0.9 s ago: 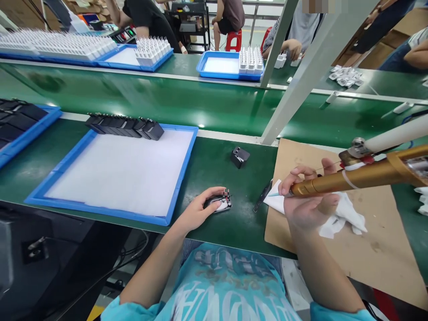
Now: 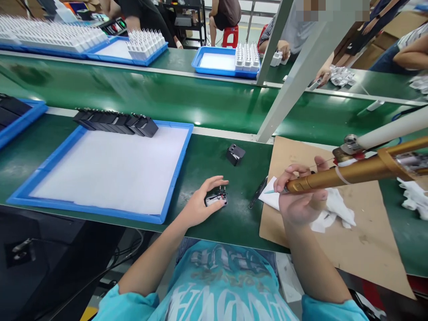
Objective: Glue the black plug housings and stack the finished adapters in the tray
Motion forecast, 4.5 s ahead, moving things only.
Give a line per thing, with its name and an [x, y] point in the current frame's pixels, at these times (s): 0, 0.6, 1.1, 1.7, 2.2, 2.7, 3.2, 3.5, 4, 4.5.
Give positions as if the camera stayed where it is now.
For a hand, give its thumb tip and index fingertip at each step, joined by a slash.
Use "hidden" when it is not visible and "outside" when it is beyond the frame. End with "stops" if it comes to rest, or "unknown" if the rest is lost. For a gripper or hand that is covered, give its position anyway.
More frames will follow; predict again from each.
black plug adapter: [216, 198] [219, 199] [218, 201] [219, 202] [211, 204] [206, 213] [156, 177] [149, 165] stops
black plug adapter: [235, 154] [235, 154] [235, 154] [235, 154] [235, 154] [235, 154] [235, 154] [235, 154] [233, 162] [212, 190]
left hand: [223, 201]/[223, 179] [220, 201]/[229, 187] [223, 200]/[231, 193] [223, 198]/[224, 184] [207, 192]/[217, 184] [199, 206]/[212, 190] [164, 175]/[154, 159] [167, 160]/[150, 135] [233, 172]/[241, 144] [214, 195]/[214, 173]

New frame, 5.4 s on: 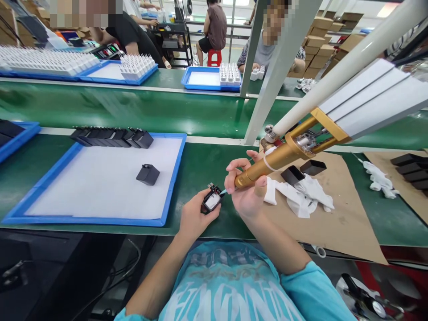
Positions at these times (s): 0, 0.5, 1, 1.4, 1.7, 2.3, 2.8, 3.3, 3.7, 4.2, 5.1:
gold glue dispenser: [281, 157] [283, 159] [285, 157] [282, 160] [283, 160] [294, 157] [298, 157] [297, 160] [296, 159] [295, 160] [299, 160]
black plug adapter: [148, 175] [148, 175] [148, 175] [148, 175] [148, 175] [148, 175] [148, 175] [148, 175] [156, 174] [158, 174] [175, 187]
black plug adapter: [211, 201] [212, 201] [211, 201] [218, 202] [218, 202] [214, 197] [217, 199] [218, 202] [146, 174] [141, 175] [157, 193]
left hand: [218, 204]/[213, 191] [218, 205]/[215, 191] [216, 204]/[215, 190] [224, 204]/[220, 191] [224, 205]/[221, 192] [215, 192]/[220, 184] [222, 198]/[224, 194] [220, 202]/[222, 191] [164, 177]/[159, 168] [147, 166]/[152, 164] [149, 190]/[163, 178]
right hand: [264, 175]/[249, 156] [269, 177]/[251, 158] [271, 176]/[253, 155] [263, 182]/[244, 161] [267, 182]/[245, 165] [286, 175]/[269, 156] [289, 176]/[270, 163] [291, 177]/[272, 158] [288, 176]/[273, 153] stops

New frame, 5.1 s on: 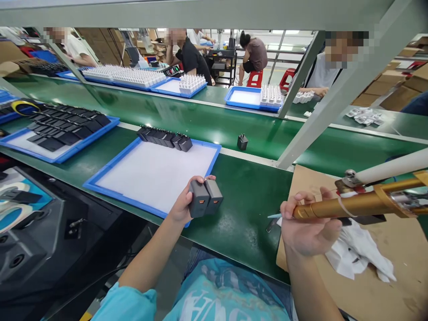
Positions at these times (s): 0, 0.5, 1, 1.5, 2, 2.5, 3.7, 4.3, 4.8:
gold glue dispenser: [358, 205] [356, 205] [358, 204] [359, 203] [357, 205] [350, 203] [344, 205] [340, 202] [353, 201]
black plug adapter: [213, 196] [211, 182] [190, 143] [192, 146] stops
black plug adapter: [199, 198] [200, 187] [182, 142] [185, 144] stops
black plug adapter: [242, 142] [242, 142] [242, 142] [229, 127] [235, 219] [238, 225] [247, 220] [248, 217] [242, 209]
left hand: [191, 192]/[201, 183] [207, 185]/[208, 173] [200, 147]/[199, 133] [231, 139]/[227, 129] [229, 232]/[247, 213] [230, 220]/[233, 211] [247, 227]/[247, 211] [248, 223]/[248, 209] [242, 210]/[247, 201]
right hand: [343, 221]/[322, 189] [338, 219]/[321, 188] [337, 218]/[320, 188] [335, 216]/[321, 187] [333, 219]/[319, 189] [328, 218]/[314, 190] [322, 222]/[297, 194] [322, 223]/[298, 192] [337, 218]/[317, 190]

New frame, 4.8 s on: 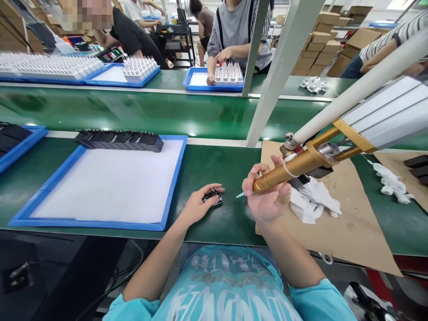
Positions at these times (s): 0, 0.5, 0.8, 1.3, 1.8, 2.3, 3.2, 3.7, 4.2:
gold glue dispenser: [300, 164] [303, 165] [303, 166] [303, 166] [303, 166] [300, 166] [299, 170] [299, 168] [301, 155]
black plug adapter: [213, 197] [216, 199] [217, 201] [217, 200] [206, 206] [175, 166] [162, 142] stops
left hand: [217, 197]/[221, 186] [217, 201]/[223, 188] [222, 201]/[221, 193] [217, 197]/[217, 188] [202, 189]/[212, 187] [181, 165]/[172, 151] [161, 151]/[163, 153] [139, 152]/[141, 154] [137, 149]/[132, 153]
right hand: [289, 183]/[273, 161] [293, 184]/[277, 160] [292, 185]/[276, 161] [292, 184]/[276, 160] [290, 182]/[276, 159] [289, 183]/[276, 160] [290, 184]/[276, 160] [288, 182]/[276, 159] [281, 170]/[275, 162]

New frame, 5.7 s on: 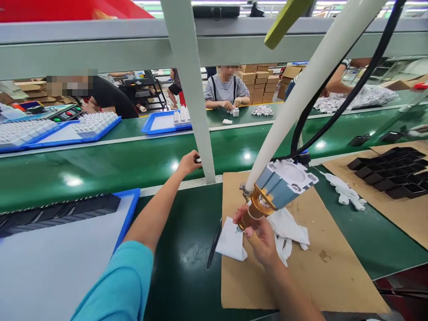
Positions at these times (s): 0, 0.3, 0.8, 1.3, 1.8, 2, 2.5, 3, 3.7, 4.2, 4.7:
gold glue dispenser: [257, 208] [250, 219] [231, 247] [186, 278] [165, 294] [167, 294] [171, 294] [163, 305] [160, 305] [141, 318] [160, 289]
black plug adapter: hidden [136, 232] outside outside outside outside outside outside outside outside [127, 317]
right hand: [246, 228]/[238, 211] [242, 236]/[236, 216] [237, 250]/[234, 232] [205, 276]/[192, 239] [188, 292]/[179, 242] [189, 291]/[181, 245] [192, 290]/[188, 246] [190, 301]/[182, 247] [190, 301]/[180, 251] [178, 308]/[167, 262] [194, 287]/[181, 253]

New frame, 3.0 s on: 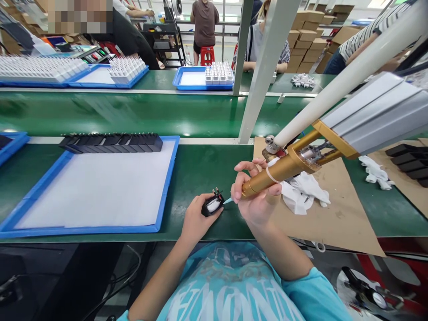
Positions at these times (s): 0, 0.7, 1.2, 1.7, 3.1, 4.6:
gold glue dispenser: [286, 167] [284, 166] [278, 166] [279, 161] [305, 102] [305, 102]
black plug adapter: [213, 205] [213, 207] [219, 206] [216, 197] [224, 181] [213, 173]
left hand: [220, 208]/[215, 198] [220, 211]/[216, 198] [227, 209]/[223, 199] [222, 202]/[217, 193] [228, 187]/[227, 174] [222, 175]/[213, 168]
right hand: [280, 184]/[255, 163] [280, 184]/[254, 165] [272, 186]/[246, 169] [277, 181]/[256, 165] [236, 199]/[229, 191] [242, 185]/[237, 185]

